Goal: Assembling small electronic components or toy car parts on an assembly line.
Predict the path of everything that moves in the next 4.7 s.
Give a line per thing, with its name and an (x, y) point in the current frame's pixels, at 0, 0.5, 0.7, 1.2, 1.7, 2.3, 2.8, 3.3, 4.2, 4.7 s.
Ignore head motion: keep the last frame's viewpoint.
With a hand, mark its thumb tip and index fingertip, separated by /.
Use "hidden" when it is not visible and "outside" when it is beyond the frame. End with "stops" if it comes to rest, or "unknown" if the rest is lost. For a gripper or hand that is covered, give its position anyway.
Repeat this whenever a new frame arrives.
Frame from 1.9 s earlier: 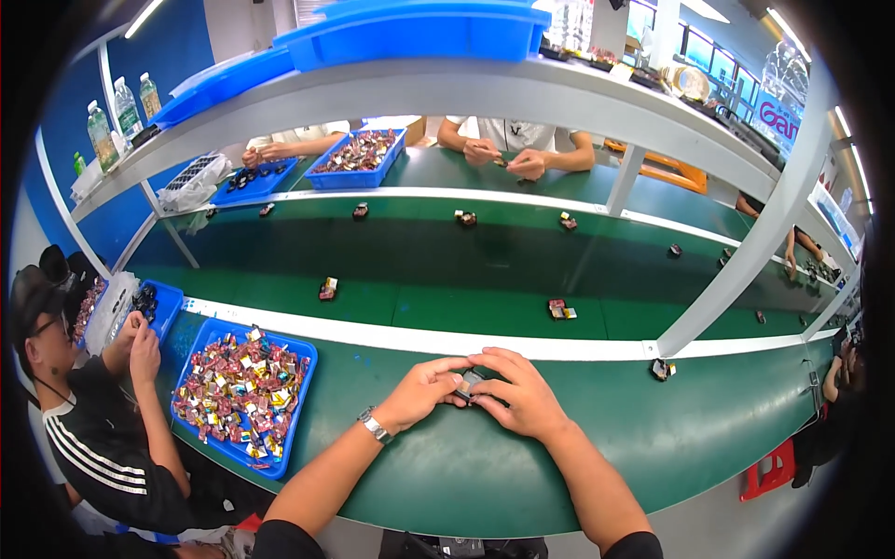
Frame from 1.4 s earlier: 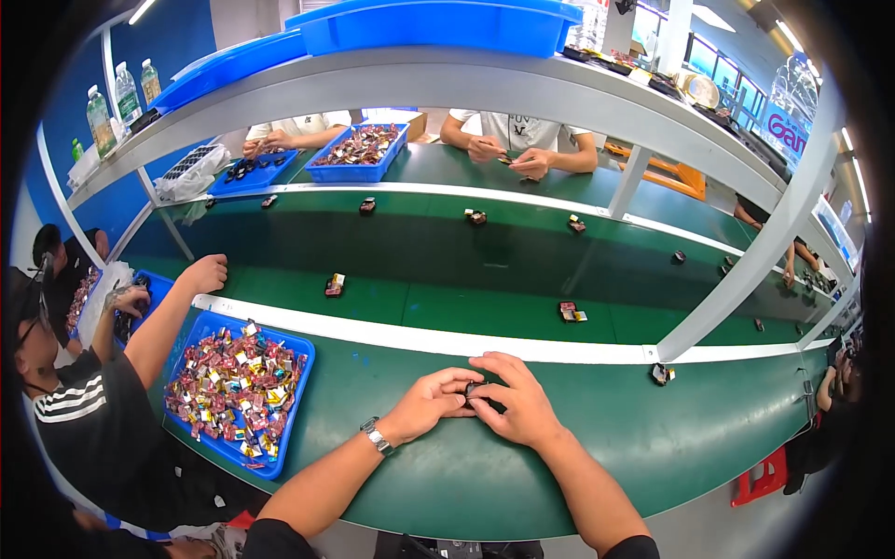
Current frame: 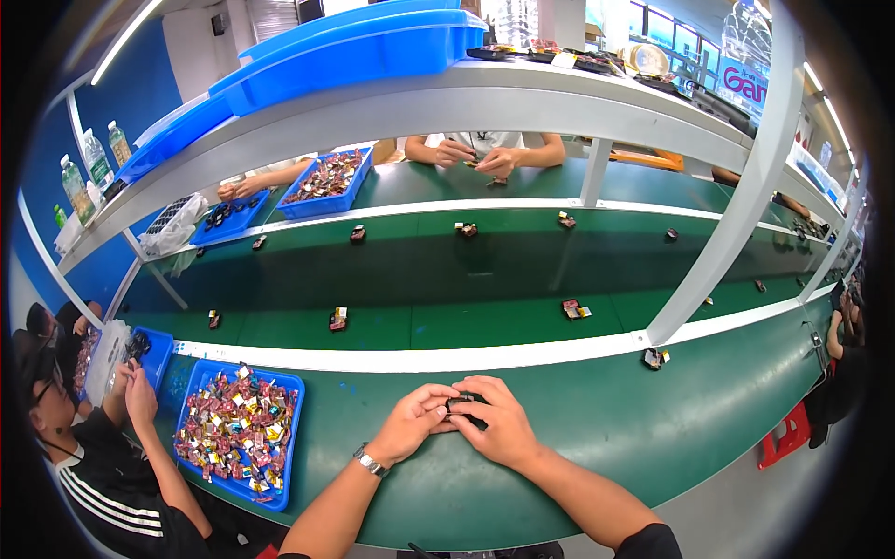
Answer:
black casing with red circuit board and battery: (457, 407) (452, 404) (452, 403) (450, 403) (446, 403) (450, 401) (454, 403) (453, 404) (480, 389) (540, 307)
right hand: (456, 419)/(455, 408) (454, 419)/(448, 406) (456, 416)/(452, 403) (455, 415)/(450, 405) (454, 416)/(449, 404) (460, 412)/(454, 401) (466, 413)/(459, 399) (463, 412)/(456, 399) (479, 379)/(479, 367) (694, 407)/(709, 394)

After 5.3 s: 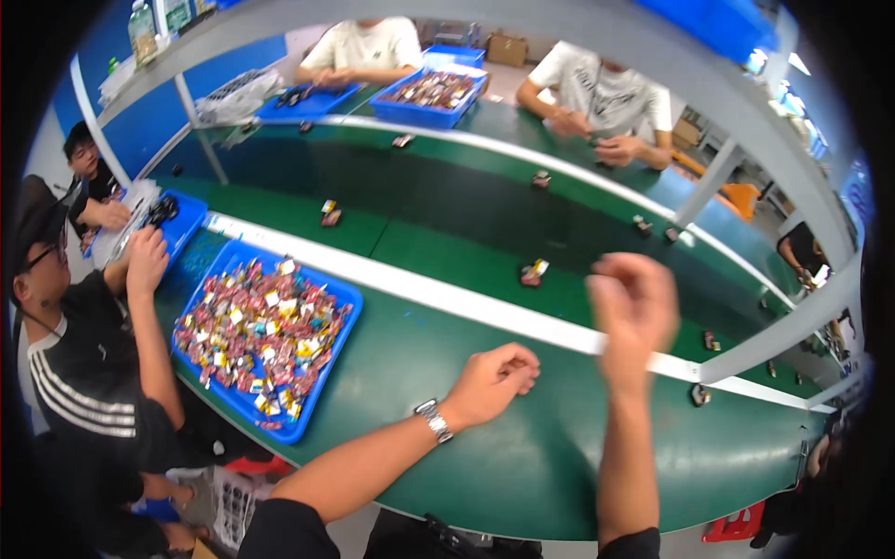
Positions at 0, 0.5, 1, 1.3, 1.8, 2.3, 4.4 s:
black casing with red circuit board and battery: (533, 274) (552, 285) (539, 386) (531, 387) (530, 382) (535, 376) (544, 374)
left hand: (527, 370)/(533, 368) (526, 367)/(532, 365) (517, 352)/(530, 367) (514, 357)/(527, 362) (519, 360)/(533, 360) (521, 364)/(534, 359) (529, 363)/(546, 349)
right hand: (596, 280)/(618, 262) (540, 289)/(563, 279) (537, 402)/(549, 369) (539, 407)/(545, 376) (823, 188)/(825, 171) (843, 181)/(843, 176) (600, 378)/(604, 360)

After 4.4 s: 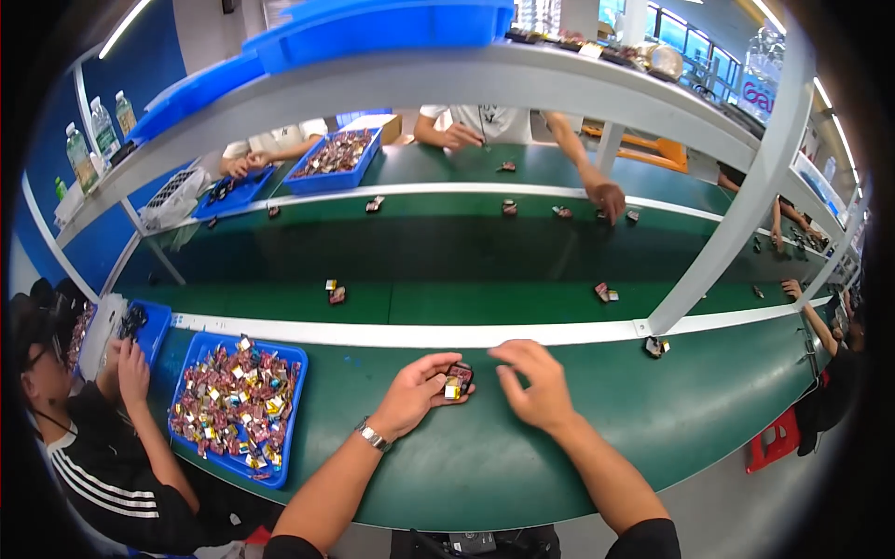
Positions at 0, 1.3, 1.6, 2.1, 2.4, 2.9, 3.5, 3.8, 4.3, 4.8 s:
left hand: (444, 375)/(458, 359) (441, 392)/(447, 371) (440, 392)/(446, 372) (442, 395)/(453, 376) (437, 392)/(449, 375) (436, 390)/(448, 376) (437, 392)/(447, 376) (435, 392)/(443, 376) (433, 389)/(443, 376) (431, 384)/(441, 370)
right hand: (507, 367)/(503, 350) (460, 394)/(459, 377) (458, 395)/(456, 384) (454, 396)/(455, 388) (453, 401)/(452, 391) (450, 401)/(450, 390) (451, 400)/(447, 385) (450, 399)/(445, 387) (451, 400)/(447, 388) (454, 393)/(448, 380)

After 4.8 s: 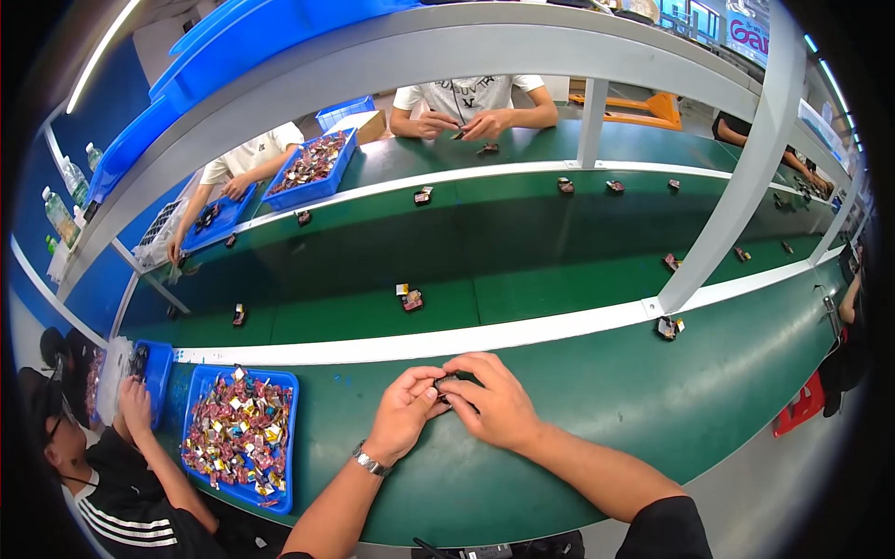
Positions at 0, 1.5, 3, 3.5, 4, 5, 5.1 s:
black casing with red circuit board and battery: (445, 389) (424, 395) (509, 330) (610, 308) stops
black casing with red circuit board and battery: (410, 298) (410, 298) (410, 298) (463, 335) (418, 441) (408, 432) (412, 429)
left hand: (432, 389)/(442, 373) (439, 391)/(450, 375) (422, 373)/(427, 364) (421, 342)/(426, 338) (435, 349)/(452, 347) (447, 367)/(452, 345) (447, 367)/(452, 345)
right hand: (455, 398)/(446, 386) (461, 394)/(454, 383) (531, 296)/(534, 289) (476, 293)/(503, 271) (467, 379)/(456, 326) (465, 367)/(456, 358) (465, 368)/(457, 360)

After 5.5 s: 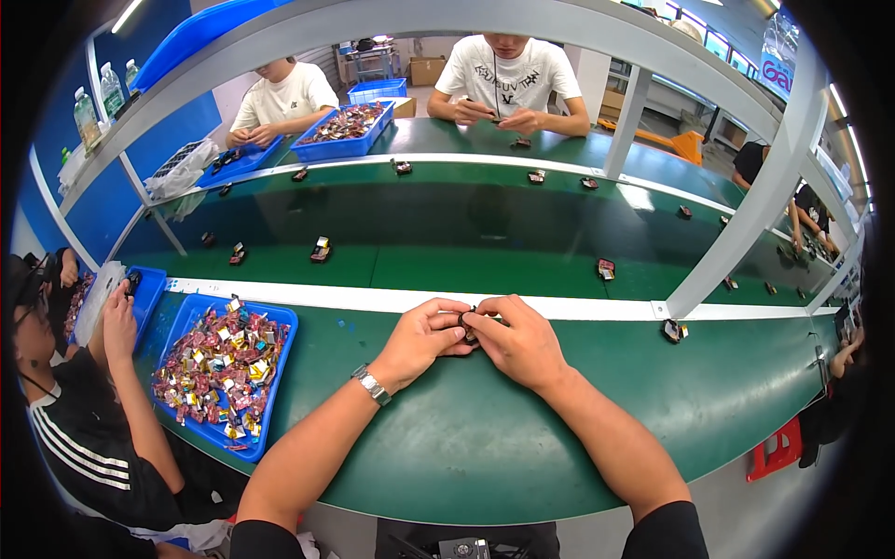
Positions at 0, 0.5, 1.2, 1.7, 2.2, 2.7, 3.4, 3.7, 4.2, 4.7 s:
black casing with red circuit board and battery: (468, 327) (470, 332) (472, 333) (479, 335) (480, 328) (483, 343) (480, 343) (481, 329) stops

